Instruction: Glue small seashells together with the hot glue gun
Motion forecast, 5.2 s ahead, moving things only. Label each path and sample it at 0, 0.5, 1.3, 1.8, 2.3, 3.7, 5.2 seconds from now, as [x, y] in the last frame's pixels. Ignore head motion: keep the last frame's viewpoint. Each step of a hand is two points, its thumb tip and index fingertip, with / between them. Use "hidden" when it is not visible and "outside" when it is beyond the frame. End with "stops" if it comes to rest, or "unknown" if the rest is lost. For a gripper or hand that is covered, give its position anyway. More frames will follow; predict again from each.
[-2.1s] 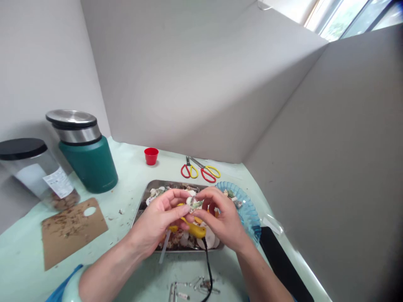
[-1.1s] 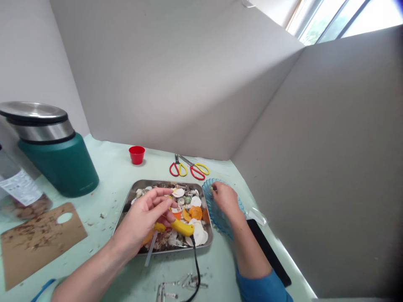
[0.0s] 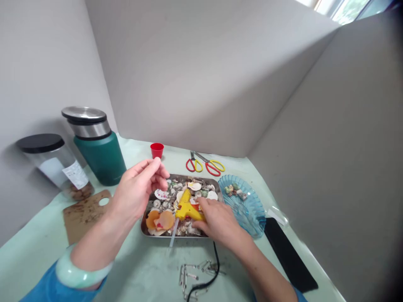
yellow hot glue gun: [187, 210] [219, 189] [223, 189] [222, 189] [221, 190] [219, 190] [213, 184]
small metal pin back: hidden hidden hidden hidden hidden [179, 190] [189, 195]
left hand: [163, 161]/[164, 171] [172, 171]/[168, 176] [175, 203]/[180, 203] [165, 187]/[165, 192] [175, 199]/[172, 199] [182, 190]/[183, 185] [188, 197]/[189, 188]
right hand: [194, 222]/[197, 207] [216, 199]/[208, 193] [212, 201]/[208, 194] [211, 201]/[207, 194] [209, 202]/[205, 195] [209, 203]/[205, 196] [196, 196]/[199, 186]

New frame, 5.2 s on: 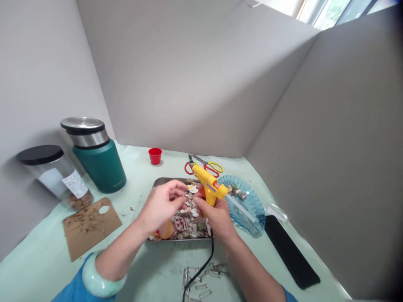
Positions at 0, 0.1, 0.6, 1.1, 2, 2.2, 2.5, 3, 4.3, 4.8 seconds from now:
yellow hot glue gun: [210, 185] [211, 184] [220, 184] [215, 188] [195, 199] [194, 202] [192, 203] [190, 205] stops
small metal pin back: [188, 197] [189, 197] [188, 197] [193, 199] [163, 192] stops
left hand: [188, 199]/[188, 191] [188, 199]/[188, 191] [189, 196]/[187, 194] [193, 201]/[191, 198] [164, 193]/[164, 191] [161, 191]/[161, 188] stops
right hand: [195, 198]/[198, 188] [195, 197]/[200, 188] [202, 194]/[206, 186] [199, 198]/[200, 192] [188, 209]/[184, 207] [186, 213]/[181, 212] [184, 214]/[182, 216] [183, 217]/[185, 222] [182, 217]/[185, 218] [183, 218]/[184, 223]

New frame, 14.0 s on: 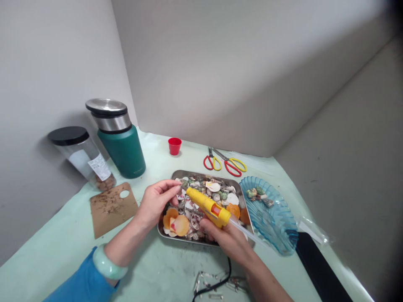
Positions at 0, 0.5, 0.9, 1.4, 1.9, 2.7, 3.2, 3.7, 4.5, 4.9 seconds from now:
yellow hot glue gun: [210, 207] [210, 207] [210, 207] [207, 210] [207, 210] [206, 211] [208, 209] [208, 209] [203, 212] [204, 214]
small metal pin back: [181, 186] [181, 186] [180, 186] [177, 185] [178, 185] [178, 185] [179, 185] [180, 186] [173, 182] [172, 184]
left hand: [181, 188]/[181, 186] [181, 187]/[181, 185] [180, 187]/[181, 185] [178, 185]/[179, 184] [179, 185]/[179, 185] [178, 185]/[178, 183] [180, 187]/[180, 186] [180, 187]/[180, 186] [174, 183]/[172, 180] [173, 182]/[172, 182]
right hand: [202, 220]/[201, 223] [203, 220]/[202, 225] [202, 220]/[203, 226] [200, 223]/[205, 229] [199, 222]/[205, 229] [198, 223]/[204, 228] [200, 222]/[207, 228] [200, 221]/[207, 228] [205, 214]/[206, 203] [183, 185]/[182, 183]

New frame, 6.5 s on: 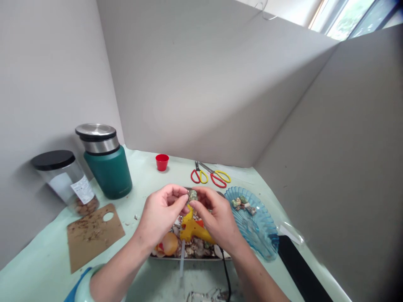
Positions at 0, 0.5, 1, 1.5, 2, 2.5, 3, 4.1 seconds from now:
round green seashell: [193, 196] [193, 197] [194, 199] [194, 200] [194, 200] [195, 199] [195, 197] [194, 206]
left hand: [190, 197]/[187, 195] [187, 199]/[188, 197] [188, 200]/[190, 200] [187, 202]/[190, 203] [186, 202]/[190, 205] [186, 199]/[192, 200] [189, 200]/[193, 195] [193, 209]/[197, 209]
right hand: [193, 202]/[192, 192] [193, 204]/[192, 192] [195, 205]/[191, 192] [194, 207]/[193, 196] [194, 207]/[194, 198] [195, 205]/[194, 197] [202, 198]/[194, 194] [199, 203]/[187, 206]

